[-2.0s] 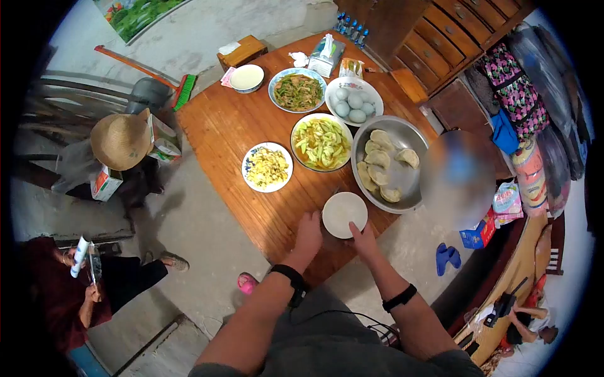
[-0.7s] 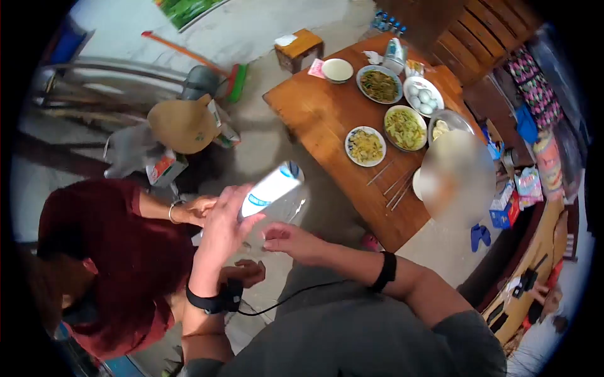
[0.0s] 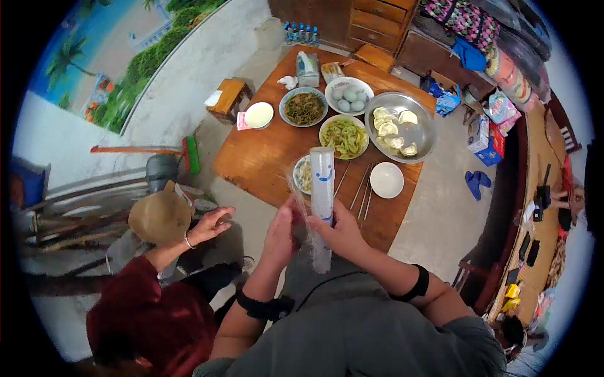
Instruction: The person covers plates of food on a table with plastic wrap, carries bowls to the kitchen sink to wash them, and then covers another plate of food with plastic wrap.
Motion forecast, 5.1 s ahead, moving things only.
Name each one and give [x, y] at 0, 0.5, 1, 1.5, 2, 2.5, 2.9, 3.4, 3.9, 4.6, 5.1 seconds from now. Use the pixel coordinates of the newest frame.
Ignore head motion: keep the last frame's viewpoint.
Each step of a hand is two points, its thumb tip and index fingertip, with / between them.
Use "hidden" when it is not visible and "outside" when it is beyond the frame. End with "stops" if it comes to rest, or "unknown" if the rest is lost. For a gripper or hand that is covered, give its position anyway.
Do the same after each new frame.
roll of plastic wrap: [322, 207] [293, 193] [305, 199] [313, 207] [323, 194] [314, 196] [334, 185] [339, 186] [337, 185] [327, 178] [333, 169]
small plate of scrambled eggs: [305, 174] [305, 174] [305, 174] [305, 174] [305, 174] [305, 174] [305, 174] [305, 174] [305, 174] [298, 177] [277, 165]
left hand: [290, 210]/[300, 196] [266, 177]/[273, 182] [273, 189]/[281, 192] [264, 218]/[277, 215] [261, 201]/[275, 202] [298, 190]/[311, 197] [279, 160]/[282, 161] [285, 155]/[285, 155] [297, 159]/[298, 156] [278, 159]/[288, 165] [252, 151]/[263, 154]
right hand: [310, 221]/[318, 201] [279, 198]/[287, 192] [297, 208]/[301, 201] [324, 212]/[333, 200] [322, 200]/[324, 186] [307, 195]/[302, 187] [328, 183]/[333, 180] [330, 178]/[341, 181] [330, 178]/[339, 181] [323, 168]/[328, 170] [327, 165]/[331, 162]

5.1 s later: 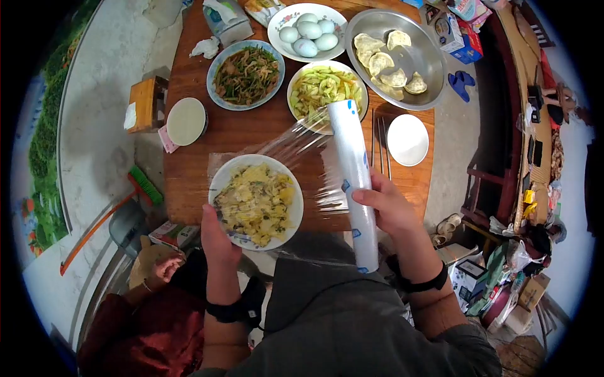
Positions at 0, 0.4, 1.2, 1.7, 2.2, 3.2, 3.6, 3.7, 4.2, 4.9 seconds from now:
roll of plastic wrap: [356, 186] [372, 181] [325, 172] [268, 167] [268, 167] [268, 167] [268, 167] [268, 167] [275, 183] [286, 207]
small plate of scrambled eggs: [256, 202] [244, 214] [229, 241] [231, 229] [273, 219] [226, 224] [191, 221] [191, 225] [191, 232] [197, 199]
left hand: [207, 204]/[224, 192] [190, 219]/[212, 201] [175, 244]/[195, 224] [183, 243]/[201, 221] [224, 189]/[240, 181] [203, 214]/[223, 201] [183, 229]/[199, 208] [184, 233]/[201, 211] [173, 217]/[194, 201] [182, 209]/[191, 199]
right hand: [352, 194]/[346, 172] [359, 196]/[360, 165] [328, 193]/[338, 172] [317, 188]/[326, 156] [322, 181]/[303, 180] [246, 181]/[239, 189] [244, 203]/[232, 191] [244, 192]/[226, 190] [243, 184]/[225, 191] [272, 201]/[275, 184]

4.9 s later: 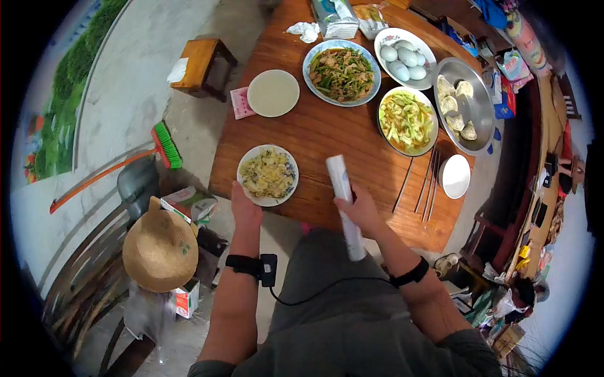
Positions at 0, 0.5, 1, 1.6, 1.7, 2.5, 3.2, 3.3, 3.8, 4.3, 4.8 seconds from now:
roll of plastic wrap: [345, 207] [350, 207] [335, 187] [340, 181] [342, 180] [320, 176] [302, 177] [300, 177] [288, 180] [301, 186] [316, 192]
small plate of scrambled eggs: [267, 175] [294, 177] stops
dark-rimmed plate of sliced green squash: [408, 122] [408, 122] [409, 122] [370, 159] [364, 165] [377, 171] stops
left hand: [234, 182]/[244, 174] [313, 210]/[303, 183] [352, 222]/[337, 186] [355, 223]/[340, 177] [359, 220]/[340, 177] [365, 225]/[332, 178] [345, 222]/[312, 179] [345, 225]/[311, 178] [335, 223]/[306, 177] [340, 229]/[313, 185] [355, 235]/[321, 192]
right hand: [341, 199]/[347, 183] [359, 198]/[362, 183] [412, 147]/[411, 142] [386, 188]/[388, 174] [380, 193]/[383, 178] [383, 230]/[386, 216] [377, 233]/[377, 225] [378, 229]/[378, 222] [379, 243]/[379, 229] [380, 227]/[377, 221] [370, 235]/[369, 228]

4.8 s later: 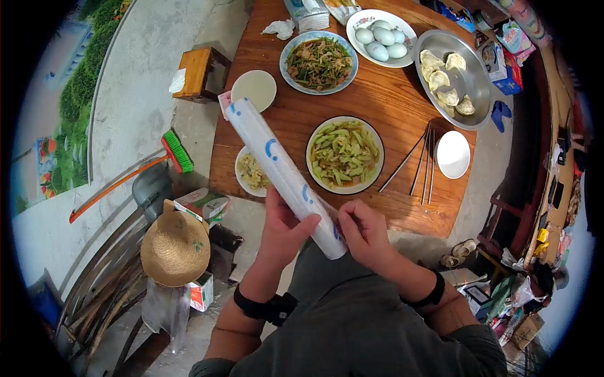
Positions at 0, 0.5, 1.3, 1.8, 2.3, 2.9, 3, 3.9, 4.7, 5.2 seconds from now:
roll of plastic wrap: [287, 179] [300, 185] [315, 192] [306, 206] [325, 204] [337, 208] [340, 205] [372, 168] [393, 153] [391, 152]
left hand: [317, 218]/[287, 178] [327, 235]/[292, 183] [323, 232]/[307, 187] [306, 216]/[305, 194] [310, 213]/[303, 188] [309, 215]/[321, 203] [307, 210]/[321, 203] [266, 159]/[279, 164] [298, 156]/[297, 157] [300, 159]/[300, 152]
right hand: [337, 218]/[339, 211] [334, 209]/[331, 207] [333, 188]/[334, 194] [339, 193]/[338, 198] [346, 189]/[344, 199] [362, 181]/[358, 164] [350, 192]/[333, 186] [366, 173]/[362, 157] [385, 159]/[390, 147] [388, 155]/[387, 147]

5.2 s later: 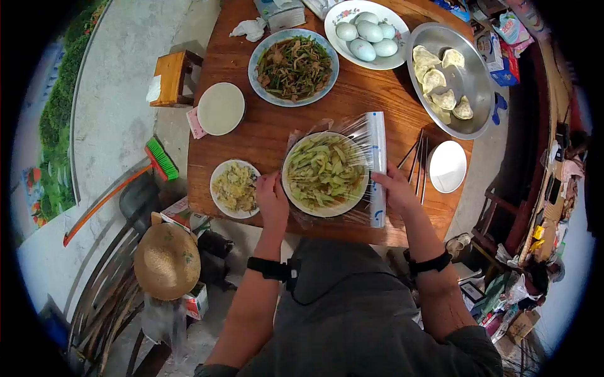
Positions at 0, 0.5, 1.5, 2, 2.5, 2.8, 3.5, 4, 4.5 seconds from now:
roll of plastic wrap: [377, 170] [380, 168] [402, 156] [372, 127] [370, 143] stops
dark-rimmed plate of sliced green squash: [326, 173] [323, 173] [295, 186] [298, 195] [308, 203] [316, 204] [328, 232] [325, 221] [315, 210]
left hand: [276, 180]/[276, 173] [270, 178]/[288, 171] [228, 199]/[246, 183] [232, 206]/[249, 192] [237, 214]/[254, 197] [245, 206]/[259, 190] [285, 194]/[298, 167] [233, 201]/[248, 171] [247, 207]/[273, 188]
right hand: [373, 175]/[373, 162] [377, 173]/[374, 161] [394, 179]/[400, 143] [375, 153]/[387, 129] [361, 187]/[358, 150] [365, 179]/[350, 158] [373, 190]/[350, 170] [374, 177]/[350, 155] [383, 192]/[386, 161]

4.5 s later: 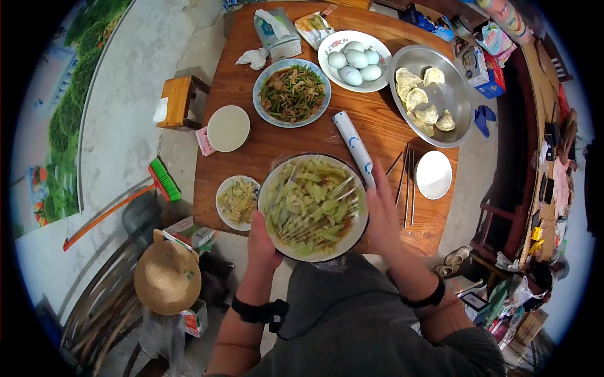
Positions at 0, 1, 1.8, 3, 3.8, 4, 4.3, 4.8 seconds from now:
bunch of metal chopsticks: [407, 185] [407, 185] [407, 185] [407, 185] [391, 179] [391, 180] [384, 177] [390, 169]
left hand: [253, 209]/[275, 195] [252, 226]/[271, 201] [266, 204]/[266, 178] [276, 228]/[279, 211] [278, 217]/[283, 208] [272, 217]/[286, 208] [275, 220]/[280, 209] [266, 227]/[263, 214]
right hand: [369, 190]/[372, 166] [376, 208]/[362, 178] [364, 197]/[352, 185] [359, 198]/[334, 195] [385, 187]/[404, 177] [386, 182]/[401, 174] [381, 174]/[396, 169] [391, 175]/[397, 171]

